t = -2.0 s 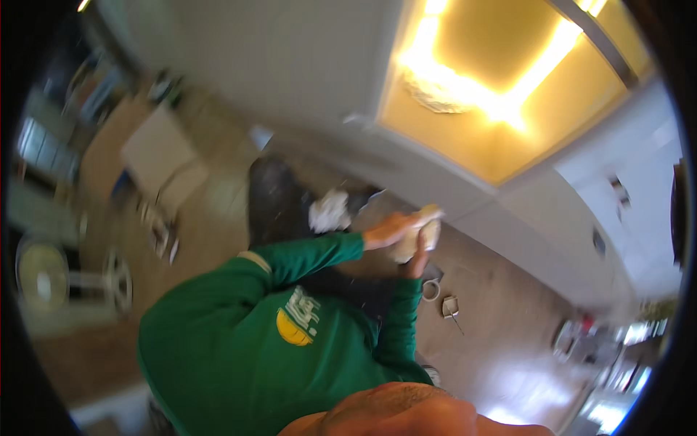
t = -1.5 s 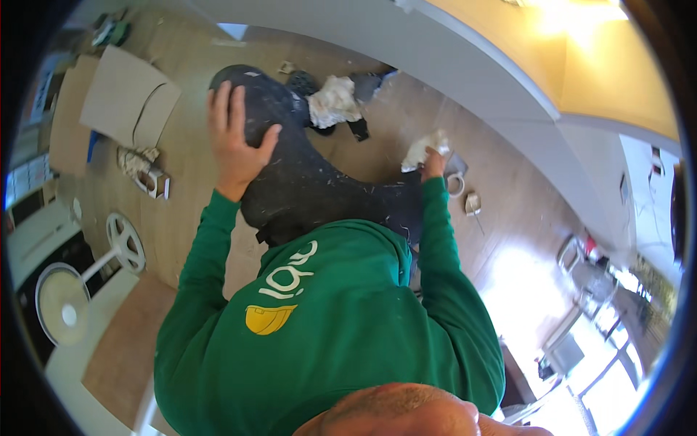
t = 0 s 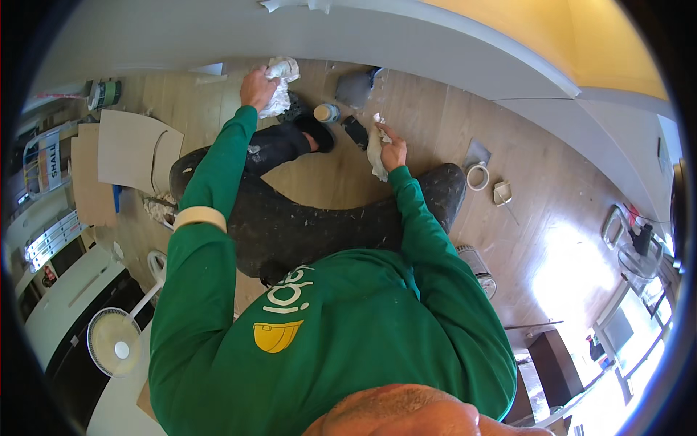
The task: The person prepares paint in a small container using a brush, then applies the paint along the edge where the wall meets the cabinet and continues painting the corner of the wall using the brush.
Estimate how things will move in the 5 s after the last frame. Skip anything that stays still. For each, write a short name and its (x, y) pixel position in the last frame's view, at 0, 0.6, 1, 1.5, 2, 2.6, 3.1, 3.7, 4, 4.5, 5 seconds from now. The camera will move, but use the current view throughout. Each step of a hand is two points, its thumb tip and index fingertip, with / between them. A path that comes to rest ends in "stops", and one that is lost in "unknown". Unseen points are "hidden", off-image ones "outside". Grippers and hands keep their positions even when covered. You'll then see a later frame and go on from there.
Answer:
cream stained rag: (378, 149) (361, 122) (370, 131) (384, 135) (394, 156) (384, 163) (405, 130) (409, 110) (420, 148) (409, 121) (479, 159)
crumpled white rag: (279, 85) (302, 86) stops
small bottle with blue label: (328, 113) (338, 138) (347, 157) (354, 155) (361, 142) (308, 137) (333, 140) (344, 130) (382, 106) (393, 97) (393, 101)
tan bottle cap: (321, 112) (329, 130) (338, 149) hidden hidden hidden hidden hidden hidden hidden hidden
left hand: (278, 78)/(268, 72) (331, 144)/(339, 128) (349, 163)/(338, 147) (368, 178)/(358, 141) (356, 161)/(356, 132) (352, 156)/(355, 144) (343, 136)/(327, 117) (356, 117)/(336, 104) (396, 102)/(378, 90) (402, 103)/(384, 89) (384, 103)/(365, 102)
right hand: (384, 142)/(378, 124) (335, 161)/(350, 125) (344, 176)/(360, 144) (349, 173)/(371, 143) (396, 166)/(399, 136) (379, 171)/(385, 139) (393, 143)/(397, 132) (395, 130)/(400, 130) (402, 147)/(412, 141) (392, 127)/(391, 121) (491, 141)/(489, 144)

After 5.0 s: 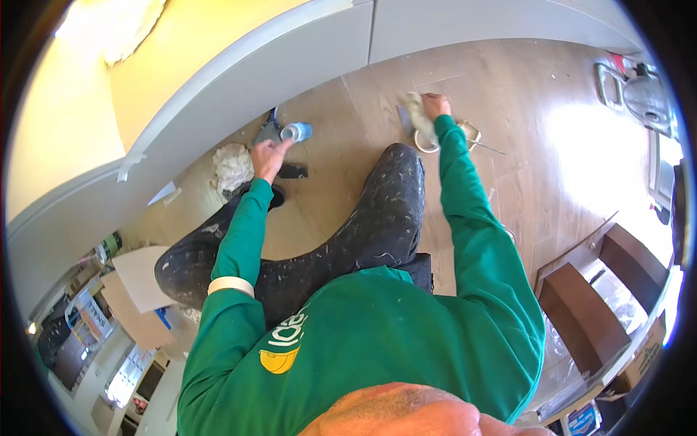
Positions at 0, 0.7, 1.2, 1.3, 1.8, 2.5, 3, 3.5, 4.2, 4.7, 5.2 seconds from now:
cream stained rag: (419, 118) (421, 126) (398, 122) (404, 121) (431, 109) (331, 183) (234, 213) (283, 175) (272, 240) (236, 230) (210, 227)
flat metal scraper blade: (405, 119) (405, 119) (401, 111) (408, 107) (418, 87) (216, 238) (181, 320) (197, 334) (212, 299) (200, 316) (205, 334)
left hand: (291, 141)/(277, 152) (281, 131)/(277, 127) (294, 143)/(275, 147) (291, 144)/(274, 139) (292, 142)/(278, 134) (239, 183)/(251, 167) (240, 235)/(235, 212) (227, 255)/(222, 228) (276, 246)/(257, 226) (248, 245)/(229, 226) (187, 233)/(194, 220)
right hand: (417, 94)/(420, 97) (424, 114)/(429, 109) (407, 111)/(424, 101) (409, 107)/(420, 97) (440, 95)/(437, 92) (329, 160)/(321, 159) (222, 202)/(222, 191) (267, 162)/(271, 153) (270, 207)/(262, 208) (257, 220)/(256, 211) (268, 224)/(267, 217)

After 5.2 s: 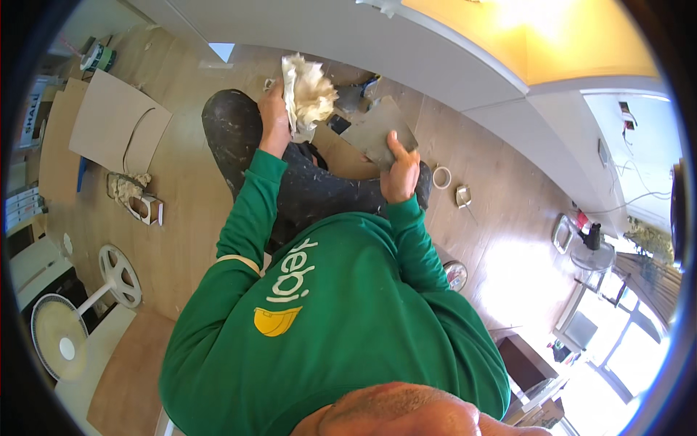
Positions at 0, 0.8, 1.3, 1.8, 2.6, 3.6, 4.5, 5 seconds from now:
cream stained rag: (306, 96) (298, 87) (346, 105) (337, 142) (224, 79) (207, 84) (296, 141) (295, 112)
crumpled white rag: (303, 88) (303, 88) (303, 88) (303, 88) (307, 86) (298, 100) (307, 118) (308, 87)
flat metal scraper blade: (380, 133) (378, 132) (364, 126) (347, 159) (242, 56) (224, 65) (281, 90) (300, 100)
left hand: (283, 79)/(296, 79) (291, 73)/(298, 76) (346, 120)/(349, 108) (336, 120)/(345, 121) (199, 62)/(208, 58) (183, 68)/(193, 67) (305, 113)/(305, 115) (288, 90)/(275, 100)
right hand: (396, 132)/(386, 129) (399, 134)/(388, 131) (377, 130)/(361, 125) (363, 142)/(352, 141) (302, 117)/(311, 104) (305, 98)/(309, 91) (329, 133)/(330, 137) (438, 206)/(434, 207)

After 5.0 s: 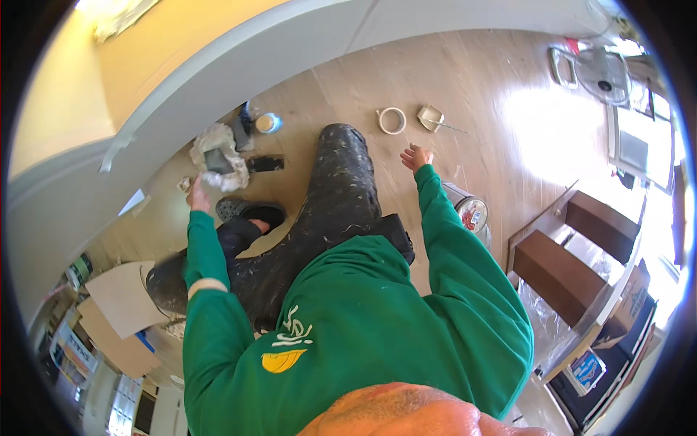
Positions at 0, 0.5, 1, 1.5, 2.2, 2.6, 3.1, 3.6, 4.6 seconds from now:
small bottle with blue label: (269, 123) (269, 123) (269, 123) (269, 123) (268, 121) (263, 200) (265, 220) (266, 240) (224, 251)
small beige paint container: (430, 118) (430, 118) (426, 114) (413, 107) (315, 146) (323, 181) (323, 226) (315, 233) (278, 275)
thin paintbrush: (446, 126) (446, 126) (445, 120) (438, 106) (337, 142) (350, 188) (352, 244) (346, 255) (309, 310)
left hand: (199, 173)/(201, 183) (213, 181)/(213, 184) (379, 117)/(374, 116) (383, 138)/(373, 98) (273, 131)/(270, 121) (272, 206)/(263, 192) (282, 224)/(270, 219) (236, 242)/(242, 234) (226, 260)/(208, 250)
right hand: (411, 143)/(409, 144) (438, 116)/(436, 129) (432, 117)/(431, 121) (419, 109)/(419, 112) (355, 117)/(357, 122) (369, 132)/(371, 135) (367, 165)/(367, 165) (355, 163)/(356, 164) (308, 184)/(316, 178)

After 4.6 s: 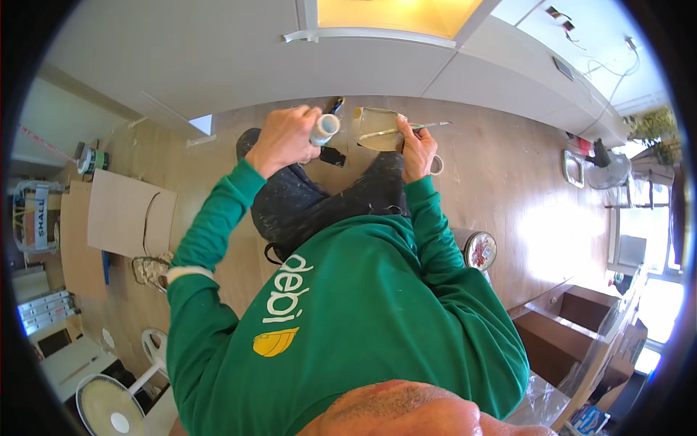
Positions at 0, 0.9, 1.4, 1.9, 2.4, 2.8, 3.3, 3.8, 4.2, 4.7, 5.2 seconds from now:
small bottle with blue label: (322, 131) (283, 96) (284, 96) (215, 122) (256, 240) (277, 257) (276, 259) hidden hidden hidden hidden
small beige paint container: (378, 129) (333, 121) (336, 121) (344, 119) (317, 91) (259, 102) (248, 103) (239, 108) (239, 105) (239, 112) (275, 89)
thin paintbrush: (405, 129) (358, 114) (360, 115) (368, 117) (336, 79) (274, 87) hidden hidden hidden hidden hidden
left hand: (315, 142)/(314, 122) (286, 100)/(291, 94) (291, 100)/(295, 94) (231, 128)/(212, 118) (267, 240)/(254, 244) (284, 255)/(267, 259) (274, 271)/(275, 272) (277, 256)/(275, 256) (274, 258)/(273, 258) (272, 263)/(269, 259) (270, 256)/(271, 256)
right hand: (401, 117)/(401, 125) (350, 106)/(352, 116) (352, 106)/(353, 115) (370, 111)/(366, 111) (324, 73)/(320, 78) (266, 83)/(265, 86) (247, 83)/(250, 86) (233, 90)/(232, 91) (241, 93)/(238, 92) (247, 97)/(242, 96) (283, 73)/(284, 77)

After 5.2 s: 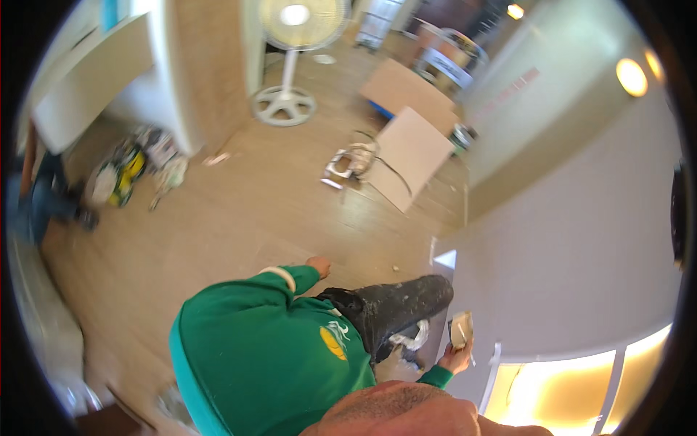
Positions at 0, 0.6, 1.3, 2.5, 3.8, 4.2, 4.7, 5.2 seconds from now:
small bottle with blue label: hidden hidden (309, 276) (421, 350) (384, 372) (384, 373) (386, 374) (427, 403)
small beige paint container: (461, 329) (447, 343) (444, 347) (411, 409) (401, 426) (412, 426) (410, 428) (433, 408)
thin paintbrush: hidden (452, 359) (448, 362) (407, 425) outside outside outside (427, 424)
left hand: (323, 271)/(321, 270) (318, 276)/(311, 271) (312, 277)/(308, 271) (424, 346)/(433, 343) (382, 374)/(386, 370) (385, 374)/(390, 368) (394, 374)/(406, 369) (428, 403)/(458, 405)
right hand: (472, 337)/(466, 336) (458, 355)/(452, 353) (455, 358)/(449, 359) (415, 425)/(410, 424) outside outside outside (437, 423)/(427, 421)

